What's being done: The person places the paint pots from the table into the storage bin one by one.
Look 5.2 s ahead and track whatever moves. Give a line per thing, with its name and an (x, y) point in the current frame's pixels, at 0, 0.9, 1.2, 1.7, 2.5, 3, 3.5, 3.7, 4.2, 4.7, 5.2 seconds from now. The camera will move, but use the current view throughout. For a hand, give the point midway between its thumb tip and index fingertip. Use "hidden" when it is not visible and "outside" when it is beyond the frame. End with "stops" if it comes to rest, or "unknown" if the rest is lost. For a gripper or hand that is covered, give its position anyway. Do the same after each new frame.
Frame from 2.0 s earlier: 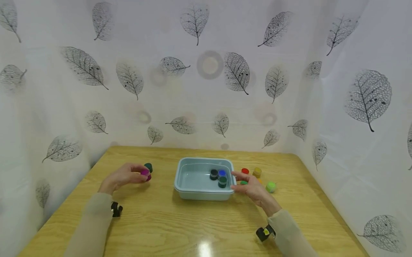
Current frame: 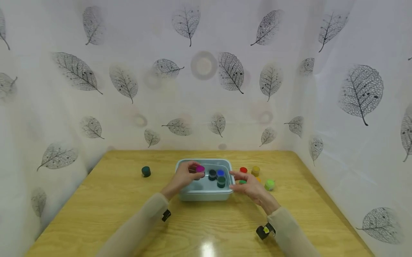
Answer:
magenta paint pot: (200, 171) (209, 177) (210, 179) (210, 180) stops
left hand: (203, 172) (212, 179) (212, 180) (212, 182) (211, 182) (210, 177) (203, 168) (199, 168) (187, 165) (169, 159) (149, 159)

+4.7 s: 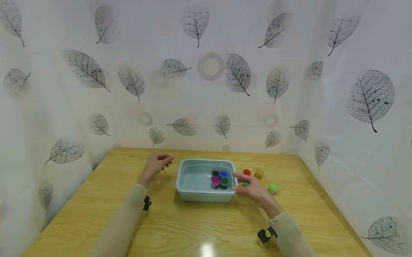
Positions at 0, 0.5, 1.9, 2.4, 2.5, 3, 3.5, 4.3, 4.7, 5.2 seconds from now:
dark teal paint pot: (150, 170) (150, 170) (150, 170) (153, 168) (154, 168) (159, 165) (171, 165) (180, 163) (185, 162) (196, 166)
left hand: (173, 158) (154, 158) (151, 168) (154, 166) (155, 166) (160, 162) (172, 163) (182, 161) (188, 161) (197, 165)

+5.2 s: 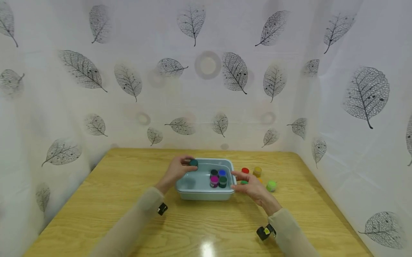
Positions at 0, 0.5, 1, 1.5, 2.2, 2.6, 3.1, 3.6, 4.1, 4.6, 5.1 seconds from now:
dark teal paint pot: (194, 165) (202, 168) (204, 171) (205, 173) stops
left hand: (196, 165) (203, 169) (207, 170) (207, 174) (206, 174) (205, 174) (205, 170) (207, 166) (197, 162) (188, 166) (179, 170)
right hand: (231, 179) (231, 180) (231, 180) (231, 180) (231, 180) (231, 180) (231, 180) (231, 180) (231, 180) (237, 177) (251, 173)

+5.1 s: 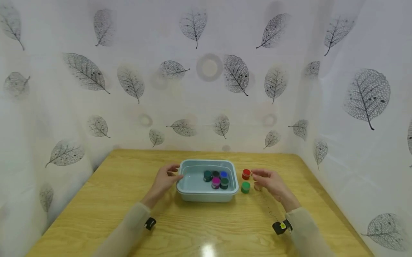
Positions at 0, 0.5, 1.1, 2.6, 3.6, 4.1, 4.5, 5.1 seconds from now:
bright green paint pot: (245, 187) (245, 187) (244, 188) (244, 178) (227, 174) (216, 174) (209, 178) (208, 181)
right hand: (252, 174) (247, 180) (243, 185) (242, 178) (225, 173) (213, 174) (206, 178) (206, 181)

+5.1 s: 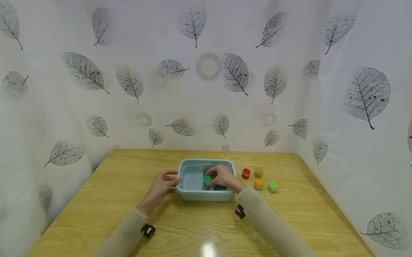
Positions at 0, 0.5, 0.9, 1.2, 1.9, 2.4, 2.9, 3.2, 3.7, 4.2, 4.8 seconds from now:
orange paint pot: (259, 184) (259, 184) (259, 184) (259, 184) (259, 184) (259, 184) (259, 184) (259, 184) (259, 184) (257, 183) (253, 178)
right hand: (205, 181) (206, 181) (205, 181) (205, 182) (211, 174) (224, 172) (240, 173) (249, 178) (255, 185) (255, 185) (249, 180)

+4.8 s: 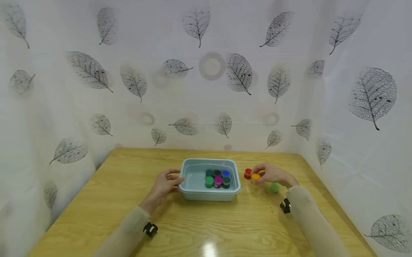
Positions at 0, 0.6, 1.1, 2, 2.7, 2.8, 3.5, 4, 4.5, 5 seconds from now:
orange paint pot: (256, 178) (248, 176) (239, 169) (220, 170) (211, 171) (210, 172) (203, 174) stops
right hand: (252, 180) (245, 177) (235, 170) (216, 171) (207, 171) (206, 171) (199, 174) stops

